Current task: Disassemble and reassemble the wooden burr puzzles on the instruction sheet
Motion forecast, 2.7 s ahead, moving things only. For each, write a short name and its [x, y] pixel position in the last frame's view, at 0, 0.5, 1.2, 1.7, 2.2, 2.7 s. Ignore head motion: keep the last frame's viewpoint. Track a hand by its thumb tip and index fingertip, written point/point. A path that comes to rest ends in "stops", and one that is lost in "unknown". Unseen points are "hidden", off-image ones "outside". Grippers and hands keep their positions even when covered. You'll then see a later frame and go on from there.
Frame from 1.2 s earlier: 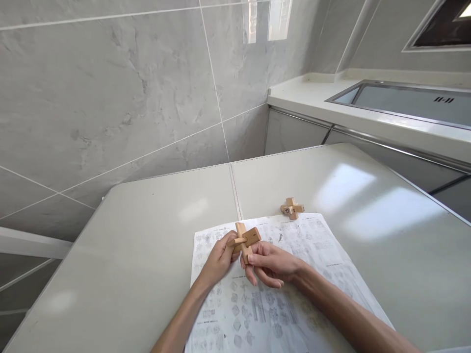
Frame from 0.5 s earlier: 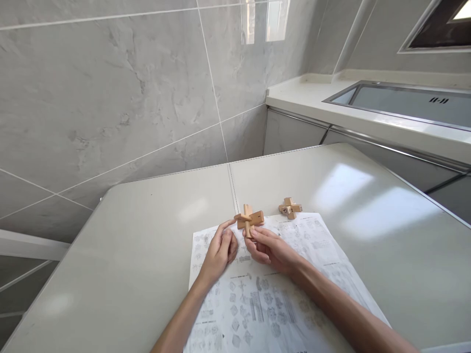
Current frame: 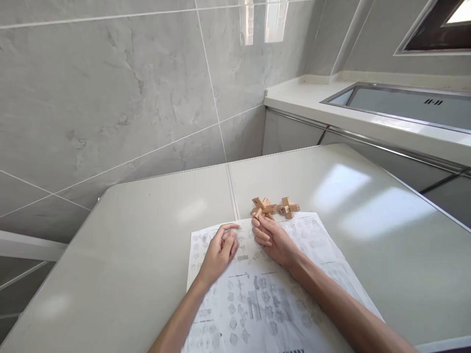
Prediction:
left hand: [236, 231]/[240, 229] [238, 232]/[243, 231] [238, 236]/[243, 234] [242, 244]/[247, 243] [218, 300]/[222, 297] [202, 329]/[178, 352]
right hand: [258, 215]/[255, 217] [263, 211]/[261, 213] [259, 225]/[254, 227] [307, 303]/[299, 304] [316, 317]/[305, 305] [313, 316]/[305, 307]

